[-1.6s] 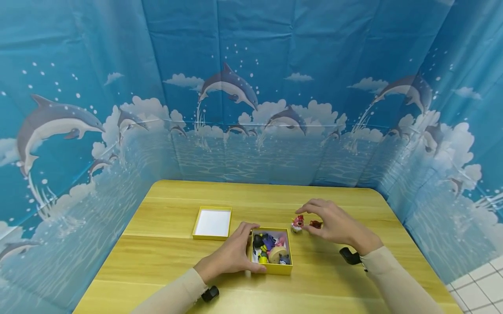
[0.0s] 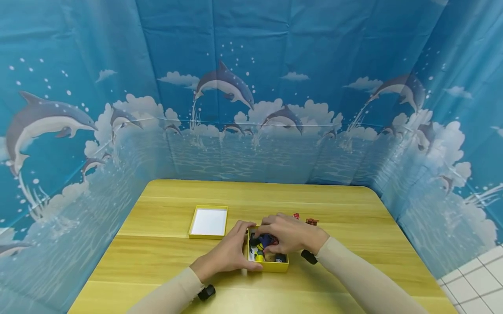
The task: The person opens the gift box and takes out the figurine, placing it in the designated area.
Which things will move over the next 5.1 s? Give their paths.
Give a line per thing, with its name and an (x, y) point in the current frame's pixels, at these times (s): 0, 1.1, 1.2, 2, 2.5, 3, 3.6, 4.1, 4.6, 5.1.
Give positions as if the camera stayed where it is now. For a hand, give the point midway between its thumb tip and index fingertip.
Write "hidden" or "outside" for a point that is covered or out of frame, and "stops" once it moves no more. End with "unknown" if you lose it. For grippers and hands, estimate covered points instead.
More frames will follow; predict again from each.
purple and yellow figurine: (265, 241) (266, 241) (266, 241) (269, 238) (271, 236) (274, 235) (278, 232) (286, 229) (295, 226) (302, 220)
right hand: (268, 245) (268, 248) (269, 249) (268, 244) (271, 240) (274, 238) (277, 236) (284, 235) (292, 229) (301, 223)

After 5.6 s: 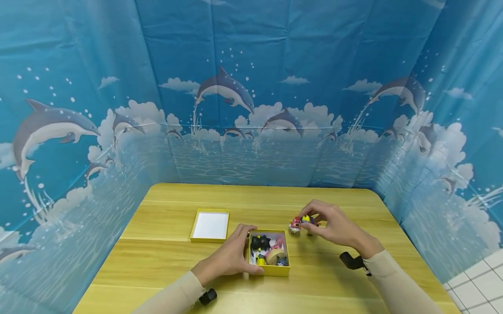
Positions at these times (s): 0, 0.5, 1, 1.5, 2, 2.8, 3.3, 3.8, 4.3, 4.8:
purple and yellow figurine: (308, 220) (312, 216) (319, 215) (327, 216) (328, 223) (327, 231) stops
right hand: (309, 222) (316, 217) (325, 213) (332, 214) (333, 220) (332, 228) (333, 229) (333, 229) (334, 226) (334, 223)

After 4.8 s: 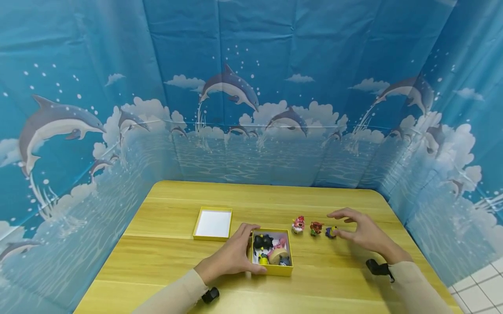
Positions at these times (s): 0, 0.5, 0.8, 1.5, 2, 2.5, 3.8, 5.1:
right hand: (337, 224) (330, 223) (323, 223) (301, 233) (289, 244) (280, 252) (280, 261) (283, 253)

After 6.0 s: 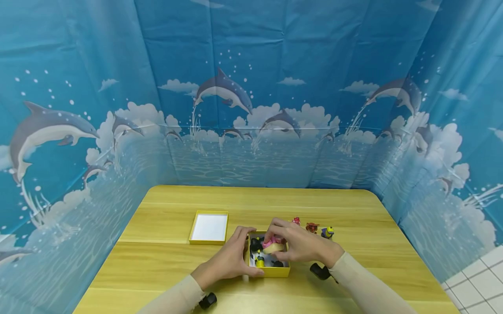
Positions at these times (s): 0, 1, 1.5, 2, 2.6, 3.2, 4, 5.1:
pink bear figurine on a tan base: (274, 246) (281, 241) (291, 234) (302, 230) (317, 228) (333, 224) (349, 224) (352, 228)
right hand: (277, 249) (281, 244) (291, 238) (301, 235) (312, 232) (327, 227) (342, 225) (348, 231)

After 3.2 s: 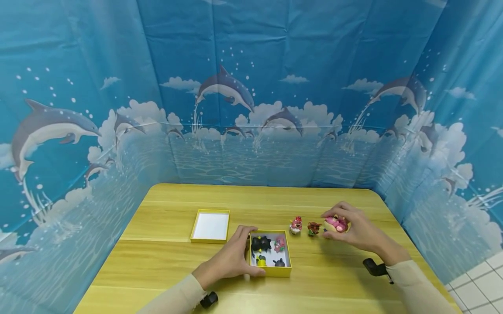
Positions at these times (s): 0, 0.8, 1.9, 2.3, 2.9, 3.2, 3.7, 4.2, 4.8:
pink bear figurine on a tan base: (336, 224) (351, 224) (355, 228) (351, 230) stops
right hand: (330, 227) (344, 225) (351, 231) (349, 232) (348, 232) (349, 232) (348, 232) (349, 227) (335, 221)

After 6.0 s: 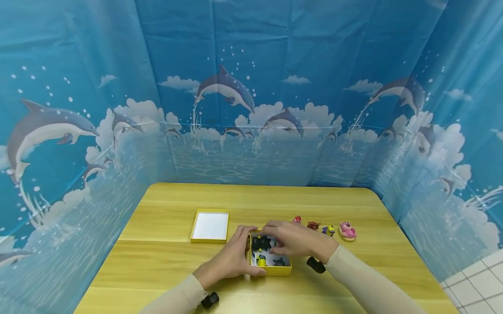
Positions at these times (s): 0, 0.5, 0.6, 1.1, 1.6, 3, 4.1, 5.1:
black cat figurine: (261, 243) (261, 243) (261, 243) (262, 248) (264, 249) (264, 246) (271, 241) (279, 239)
right hand: (271, 244) (264, 246) (264, 247) (266, 247) (269, 252) (268, 247) (274, 243) (282, 247)

